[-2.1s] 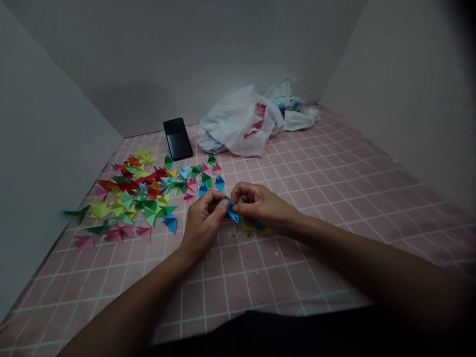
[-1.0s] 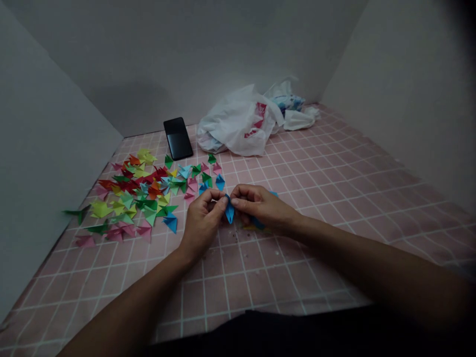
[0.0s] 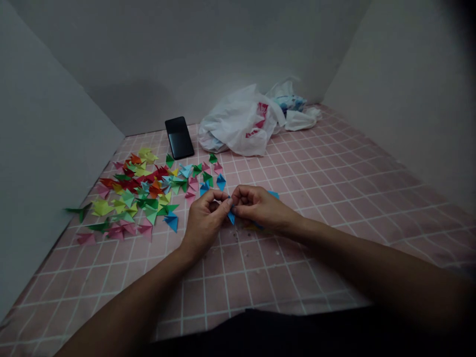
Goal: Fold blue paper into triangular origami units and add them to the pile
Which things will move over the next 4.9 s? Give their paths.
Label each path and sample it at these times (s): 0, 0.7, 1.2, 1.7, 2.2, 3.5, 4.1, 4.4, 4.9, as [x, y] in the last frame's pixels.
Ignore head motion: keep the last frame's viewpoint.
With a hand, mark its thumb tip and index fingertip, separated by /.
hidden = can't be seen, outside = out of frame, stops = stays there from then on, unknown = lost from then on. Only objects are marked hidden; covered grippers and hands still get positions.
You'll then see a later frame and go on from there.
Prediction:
blue folded origami paper: [231, 215] [232, 214] [234, 203] [232, 203] [232, 203] [232, 202] [232, 203] [232, 203] [231, 200]
left hand: [234, 199]/[229, 202] [232, 199]/[229, 204] [232, 196]/[228, 197] [231, 200]/[225, 201] [233, 199]/[227, 200] [232, 198]/[228, 197] [232, 198]/[227, 198] [233, 197]/[226, 200] [233, 201]/[224, 193]
right hand: [231, 211]/[235, 206] [227, 209]/[236, 208] [234, 201]/[240, 204] [232, 202]/[238, 201] [232, 202]/[239, 200] [233, 201]/[239, 197] stops

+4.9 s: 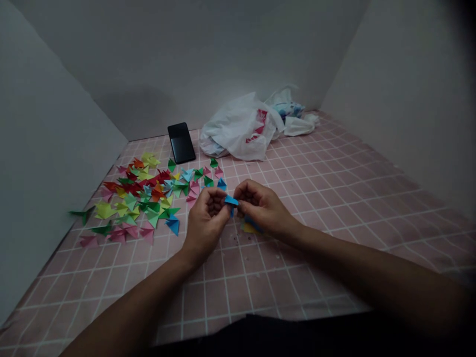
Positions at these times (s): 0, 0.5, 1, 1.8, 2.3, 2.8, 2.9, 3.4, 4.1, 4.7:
left hand: [233, 205]/[225, 196] [242, 211]/[227, 193] [226, 198]/[219, 189] [224, 205]/[227, 207] [228, 200]/[226, 197] [234, 203]/[232, 206] [231, 200]/[231, 207] [233, 201]/[230, 210] [233, 203]/[227, 211] [237, 207]/[228, 213]

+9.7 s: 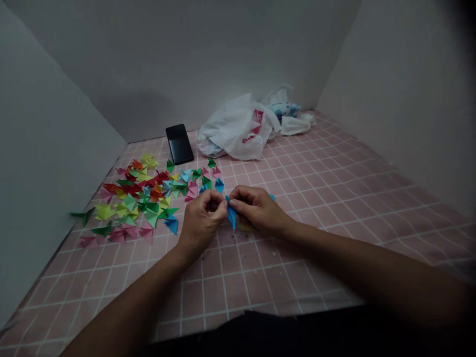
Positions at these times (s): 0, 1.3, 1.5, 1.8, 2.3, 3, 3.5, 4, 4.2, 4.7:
blue folded origami paper: [231, 214] [232, 215] [232, 215] [232, 214] [233, 217] [225, 210] [221, 204] [225, 198] [226, 199] [224, 204]
left hand: [226, 203]/[224, 206] [231, 206]/[223, 198] [231, 204]/[222, 196] [229, 200]/[226, 200] [231, 201]/[227, 202] [220, 194]/[216, 197] [215, 191]/[212, 194] [219, 191]/[214, 192] [225, 196]/[220, 202] [225, 196]/[222, 201]
right hand: [228, 203]/[231, 208] [228, 200]/[233, 206] [229, 201]/[232, 205] [230, 203]/[233, 206] [229, 203]/[232, 208] [223, 206]/[229, 210] [216, 213]/[232, 217] [224, 208]/[236, 213] [224, 208]/[236, 213] [223, 211]/[234, 217]

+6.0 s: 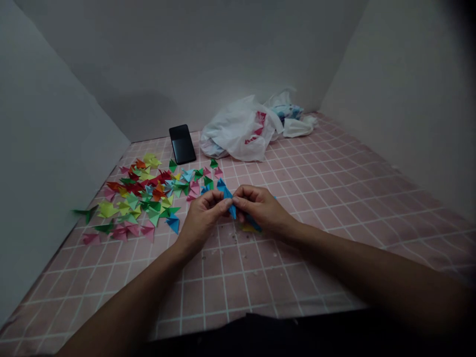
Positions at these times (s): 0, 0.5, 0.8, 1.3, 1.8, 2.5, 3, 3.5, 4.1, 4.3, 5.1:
blue folded origami paper: [231, 204] [232, 205] [234, 203] [234, 204] [234, 203] [232, 202] [232, 205] [234, 201] [234, 198] stops
left hand: [234, 200]/[231, 203] [237, 206]/[232, 208] [238, 205]/[231, 203] [236, 201]/[231, 196] [236, 204]/[234, 200] [234, 202]/[232, 197] [237, 203]/[232, 199] [235, 199]/[232, 206] [226, 192]/[229, 205] [233, 197]/[229, 210] [234, 198]/[228, 208]
right hand: [230, 200]/[235, 206] [231, 199]/[237, 203] [234, 200]/[240, 203] [235, 200]/[240, 204] [234, 198]/[240, 207] [233, 197]/[238, 206] [232, 195]/[238, 206] [234, 192]/[241, 203] [235, 188]/[241, 195] [236, 187]/[242, 194] [231, 195]/[238, 200]

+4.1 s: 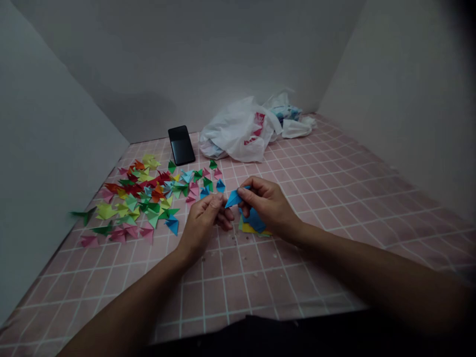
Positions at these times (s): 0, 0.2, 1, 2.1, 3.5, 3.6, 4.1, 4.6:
left hand: [225, 193]/[229, 206] [232, 198]/[229, 211] [234, 199]/[228, 209] [223, 194]/[224, 200] [233, 199]/[227, 206] [230, 197]/[224, 205] [230, 198]/[226, 205] [233, 202]/[229, 199]
right hand: [235, 189]/[240, 196] [236, 188]/[242, 195] [231, 197]/[237, 201] [232, 195]/[237, 203] [233, 193]/[237, 201] [235, 191]/[237, 199] [233, 197]/[238, 200] [231, 201]/[236, 204]

